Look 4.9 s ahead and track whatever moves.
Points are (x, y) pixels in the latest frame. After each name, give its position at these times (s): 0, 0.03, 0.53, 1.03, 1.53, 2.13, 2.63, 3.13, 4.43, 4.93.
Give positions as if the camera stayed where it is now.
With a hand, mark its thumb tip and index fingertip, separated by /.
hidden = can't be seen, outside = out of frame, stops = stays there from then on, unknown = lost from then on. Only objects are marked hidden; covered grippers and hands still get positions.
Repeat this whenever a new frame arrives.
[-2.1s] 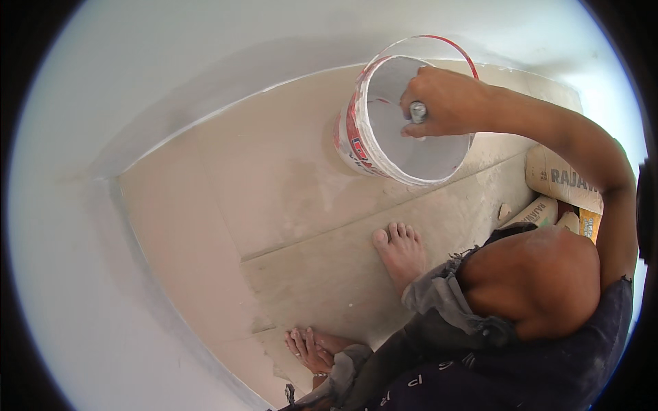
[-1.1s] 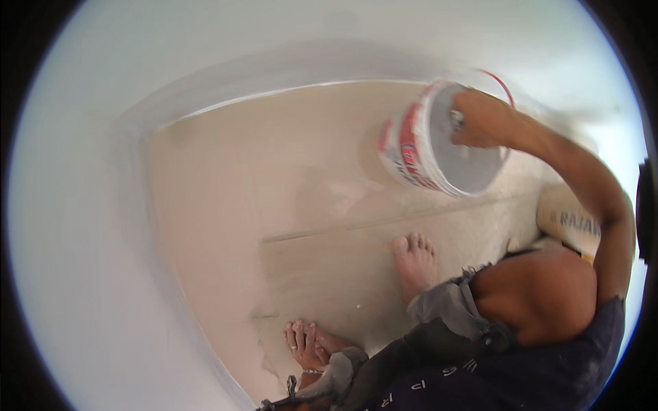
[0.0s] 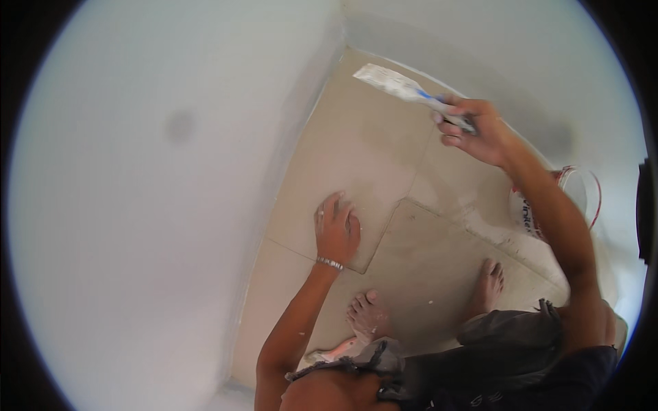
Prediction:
white paintbrush with blue handle: (413, 92) (406, 92) (347, 79) (337, 73) (335, 73) (338, 86) (343, 74) (339, 71) (323, 144) (339, 128)
left hand: (354, 220)/(354, 213) (349, 214)/(350, 207) (332, 215)/(332, 210) (328, 219)/(329, 213) (329, 218)/(329, 212) (327, 218)/(328, 213) (327, 218)/(328, 213) (328, 219)/(329, 214) (333, 228)/(334, 221) (337, 235)/(339, 230)
right hand: (461, 104)/(444, 98) (442, 106)/(428, 100) (349, 92)/(349, 88) (337, 85)/(338, 79) (337, 85)/(334, 82) (343, 96)/(336, 91) (346, 85)/(343, 81) (345, 82)/(340, 79) (331, 150)/(326, 148) (341, 141)/(340, 137)

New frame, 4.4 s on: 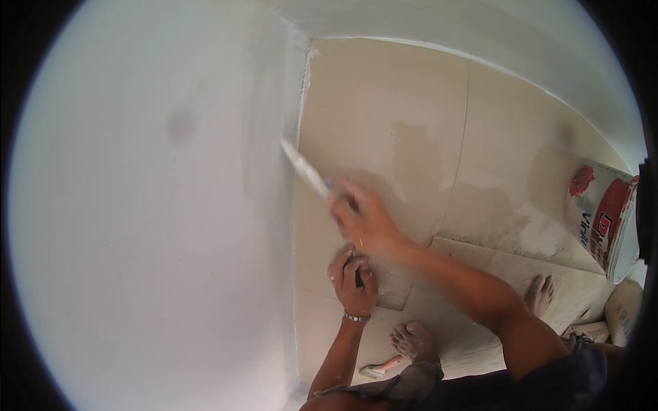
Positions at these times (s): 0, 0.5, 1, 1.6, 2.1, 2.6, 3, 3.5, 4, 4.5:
white paintbrush with blue handle: (319, 182) (334, 144) (378, 59) (348, 244) (344, 139) (327, 183) (350, 82) (352, 144) (322, 230) (372, 25)
left hand: (363, 265)/(362, 259) (369, 270)/(370, 264) (369, 270)/(369, 267) (367, 276)/(368, 270) (386, 297)/(388, 292) (398, 310)/(398, 304) (395, 308)/(396, 302) (393, 307)/(393, 302) (427, 323)/(430, 318) (425, 322)/(432, 317)
right hand: (330, 192)/(326, 181) (341, 164)/(340, 153) (387, 71)/(383, 74) (367, 244)/(369, 235) (361, 173)/(354, 138) (354, 199)/(336, 178) (367, 122)/(365, 92) (363, 174)/(361, 144) (343, 244)/(338, 216) (386, 55)/(384, 27)

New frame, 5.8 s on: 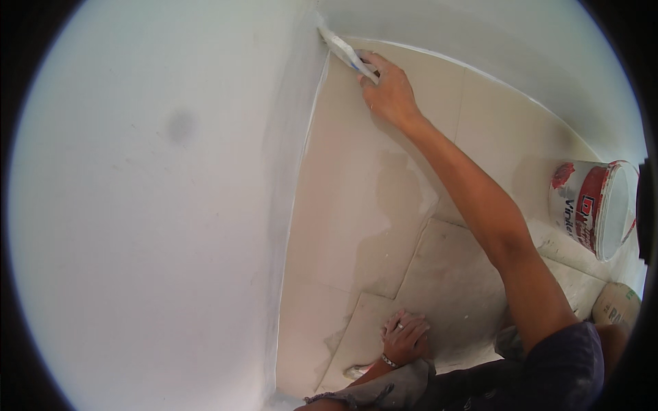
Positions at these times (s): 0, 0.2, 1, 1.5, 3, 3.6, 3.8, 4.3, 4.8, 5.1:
white paintbrush with blue handle: (351, 58) (338, 114) (352, 33) (309, 209) (295, 260) (295, 214) (323, 186) (343, 121) (348, 134) (320, 257)
right hand: (362, 79)/(360, 57) (351, 142)/(348, 116) (364, 52)/(361, 30) (342, 223)/(323, 196) (331, 252)/(301, 238) (330, 230)/(310, 207) (357, 207)/(339, 180) (363, 151)/(353, 119) (360, 170)/(353, 139) (344, 268)/(329, 239)

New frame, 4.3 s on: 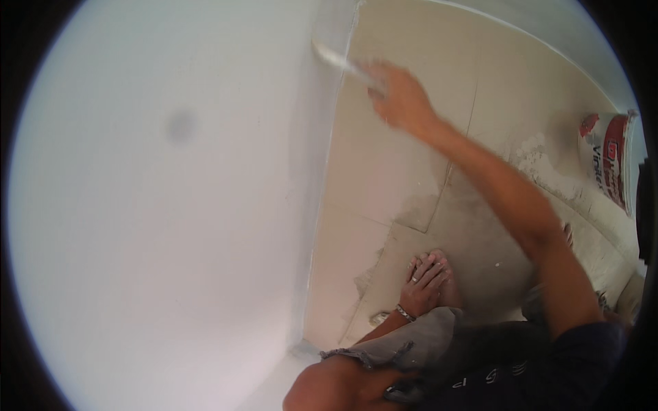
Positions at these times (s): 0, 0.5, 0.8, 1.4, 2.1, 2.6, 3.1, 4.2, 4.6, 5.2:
white paintbrush with blue handle: (351, 68) (355, 78) (339, 198) outside (368, 46) outside (349, 150) (363, 102) (358, 4) (356, 142)
left hand: (438, 282)/(447, 271) (443, 286)/(450, 277) (440, 286)/(444, 278) (444, 285)/(449, 277) (445, 285)/(450, 278) (443, 284)/(450, 277) (443, 285)/(449, 278) (443, 293)/(447, 285) (442, 288)/(445, 282) (441, 276)/(446, 269)
right hand: (373, 94)/(360, 65) (371, 111)/(361, 83) (363, 210)/(347, 181) (372, 4)/outside (385, 63)/(378, 44) (377, 8)/outside (379, 159)/(368, 141) (384, 111)/(378, 93) (372, 22)/(369, 7) (373, 165)/(367, 143)

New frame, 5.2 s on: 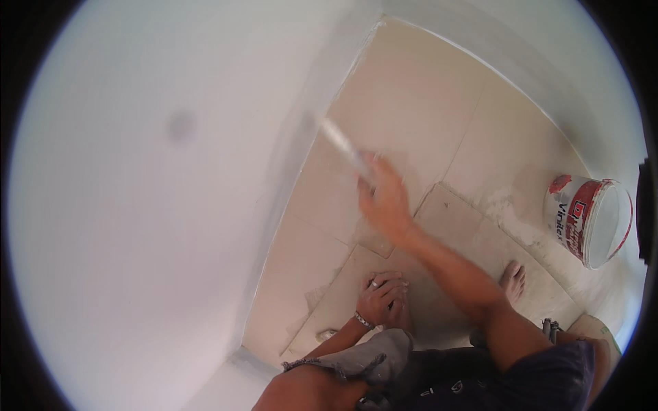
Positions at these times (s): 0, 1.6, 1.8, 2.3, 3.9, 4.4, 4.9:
white paintbrush with blue handle: (350, 152) (318, 201) (374, 116) (384, 25) (607, 241) (613, 235) (617, 229)
left hand: (397, 297)/(403, 291) (397, 299)/(402, 292) (399, 296)/(404, 287) (400, 292)/(406, 285) (382, 321)/(393, 302) (371, 348)/(384, 326) (365, 369)/(383, 346)
right hand: (360, 178)/(360, 156) (344, 208)/(335, 184) (389, 141)/(386, 116) (394, 54)/(396, 34) (620, 287)/(616, 268) unknown

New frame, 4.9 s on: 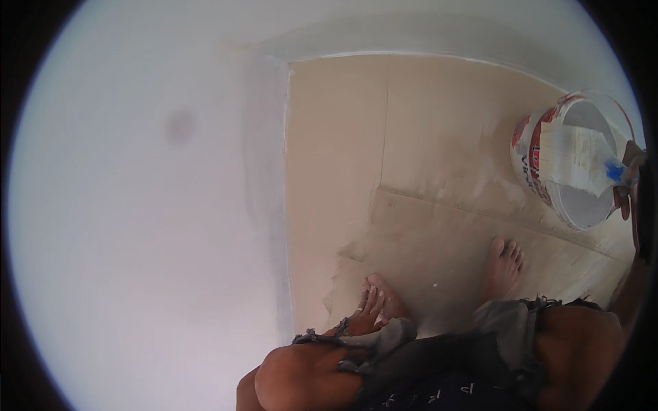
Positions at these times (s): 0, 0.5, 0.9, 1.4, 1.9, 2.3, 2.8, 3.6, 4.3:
white paintbrush with blue handle: (602, 167) (614, 156) hidden (617, 173) (618, 162) (586, 156) (571, 138) (592, 124) (609, 135)
left hand: (351, 357)/(363, 338) (369, 350)/(382, 333) (388, 320)/(396, 300) (398, 304)/(410, 286) (397, 303)/(403, 286) (391, 304)/(395, 287) (392, 303)/(395, 286) (395, 303)/(399, 287) (399, 302)/(402, 286)
right hand: (637, 178)/(625, 160) (630, 153)/(624, 148) unknown

